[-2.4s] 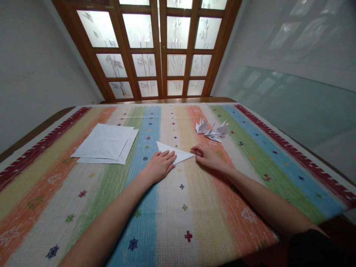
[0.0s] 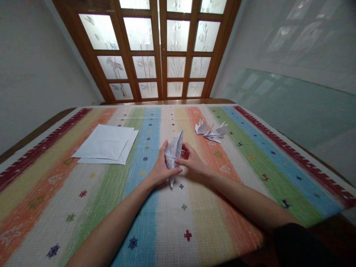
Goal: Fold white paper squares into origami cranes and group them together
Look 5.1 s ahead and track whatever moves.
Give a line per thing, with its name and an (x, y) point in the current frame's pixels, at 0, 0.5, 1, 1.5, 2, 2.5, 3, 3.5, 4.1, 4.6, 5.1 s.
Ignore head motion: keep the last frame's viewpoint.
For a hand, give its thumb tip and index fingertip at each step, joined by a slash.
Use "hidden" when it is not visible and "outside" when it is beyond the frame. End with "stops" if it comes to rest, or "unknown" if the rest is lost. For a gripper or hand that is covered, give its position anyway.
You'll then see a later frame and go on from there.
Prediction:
folded white origami paper: (174, 154) (174, 151) (184, 155) (176, 162) (175, 161) (177, 163) (175, 157) (175, 157) (175, 158) (176, 157) (178, 156)
left hand: (181, 169)/(167, 140) (178, 165)/(164, 141) (189, 179)/(177, 147) (163, 163)/(173, 156) (168, 165)/(165, 165) (173, 171)/(175, 153) (171, 173)/(170, 159) (166, 164)/(171, 165) (171, 158)/(166, 162) (170, 159)/(166, 159) (173, 165)/(172, 166)
right hand: (174, 161)/(175, 145) (176, 156)/(178, 146) (178, 152)/(186, 139) (185, 156)/(179, 157) (182, 167)/(185, 165) (180, 178)/(181, 164) (187, 165)/(185, 167) (181, 166)/(186, 168) (182, 162)/(185, 162) (186, 164)/(185, 166) (193, 163)/(188, 163)

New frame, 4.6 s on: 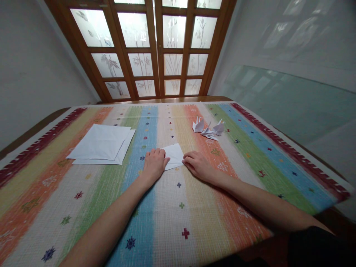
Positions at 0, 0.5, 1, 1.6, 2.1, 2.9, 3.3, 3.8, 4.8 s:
left hand: (168, 158)/(164, 158) (171, 163)/(170, 165) (169, 178)/(171, 165) (168, 173)/(167, 159) (170, 174)/(168, 159) (171, 173)/(172, 159) (173, 172)/(175, 159) (172, 169)/(166, 147) (166, 167)/(164, 167)
right hand: (184, 163)/(183, 164) (191, 162)/(186, 161) (174, 149)/(171, 144) (188, 158)/(177, 158) (173, 157)/(175, 159) (175, 151)/(177, 150) (180, 148)/(179, 145) (177, 163)/(165, 147) (185, 162)/(180, 160)

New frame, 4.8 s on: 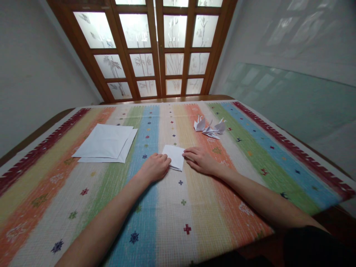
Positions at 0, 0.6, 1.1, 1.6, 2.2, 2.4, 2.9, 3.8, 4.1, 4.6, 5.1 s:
left hand: (167, 165)/(166, 165) (166, 161)/(166, 160) (174, 163)/(170, 150) (173, 164)/(168, 141) (169, 153)/(167, 140) (167, 155)/(168, 141) (171, 155)/(172, 143) (168, 160)/(173, 157) (170, 162)/(171, 161) (171, 164)/(172, 156) (169, 165)/(172, 162)
right hand: (187, 161)/(182, 158) (181, 172)/(178, 169) (170, 170)/(170, 161) (171, 173)/(168, 160) (180, 165)/(181, 164) (180, 169)/(178, 166) (186, 154)/(179, 153) (186, 155)/(186, 156) (185, 155)/(183, 155) (182, 163)/(179, 164) (173, 159)/(174, 158)

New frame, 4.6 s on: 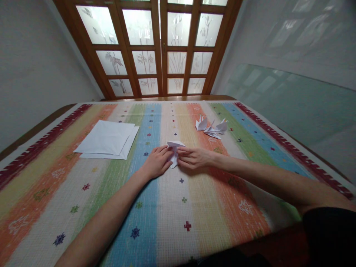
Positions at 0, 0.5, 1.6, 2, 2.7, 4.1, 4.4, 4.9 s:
left hand: (172, 162)/(173, 155) (170, 163)/(173, 161) (169, 158)/(168, 160) (170, 158)/(168, 159) (170, 162)/(170, 164) (173, 165)/(175, 158) (176, 168)/(179, 161) (176, 170)/(179, 162)
right hand: (183, 161)/(180, 162) (174, 157)/(175, 156) (170, 155)/(169, 153) (171, 155)/(172, 154) (174, 158)/(176, 157) (180, 152)/(180, 151) (179, 153)/(179, 153) (185, 148)/(188, 137)

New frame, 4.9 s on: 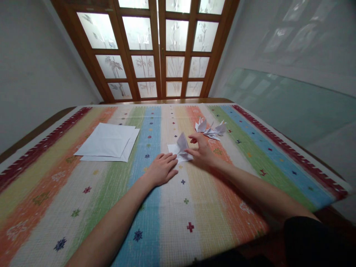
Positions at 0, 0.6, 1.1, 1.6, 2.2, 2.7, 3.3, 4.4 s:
folded white origami paper: (180, 150) (179, 150) (178, 153) (179, 170) (176, 175) (176, 166) (176, 164) (175, 145)
left hand: (177, 171)/(179, 163) (176, 172)/(178, 164) (175, 164)/(177, 157) (174, 146)/(173, 149) (172, 145)/(172, 150) (173, 162)/(175, 149) (172, 171)/(173, 157) (162, 155)/(161, 140)
right hand: (186, 149)/(188, 139) (182, 150)/(179, 139) (183, 145)/(181, 146) (177, 153)/(177, 152) (175, 159)/(174, 159) (180, 154)/(177, 156) (183, 179)/(176, 177) (177, 157)/(175, 157)

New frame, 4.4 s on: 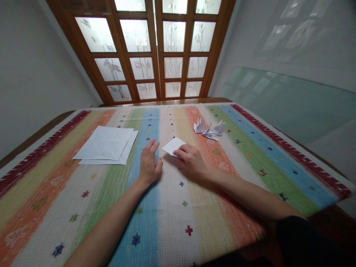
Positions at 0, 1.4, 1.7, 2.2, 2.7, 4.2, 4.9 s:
folded white origami paper: (174, 146) (177, 157) (177, 157) (178, 158) (177, 156) (172, 154) (173, 157)
left hand: (161, 157)/(159, 142) (181, 169)/(174, 149) (182, 169)/(173, 149) (181, 168)/(173, 149) (177, 163)/(173, 148) (172, 163)/(167, 145) (172, 167)/(167, 145)
right hand: (175, 158)/(174, 159) (183, 156)/(186, 153) (186, 158)/(184, 154) (190, 160)/(188, 161) (186, 171)/(181, 169) (174, 176)/(170, 167) (177, 169)/(173, 168)

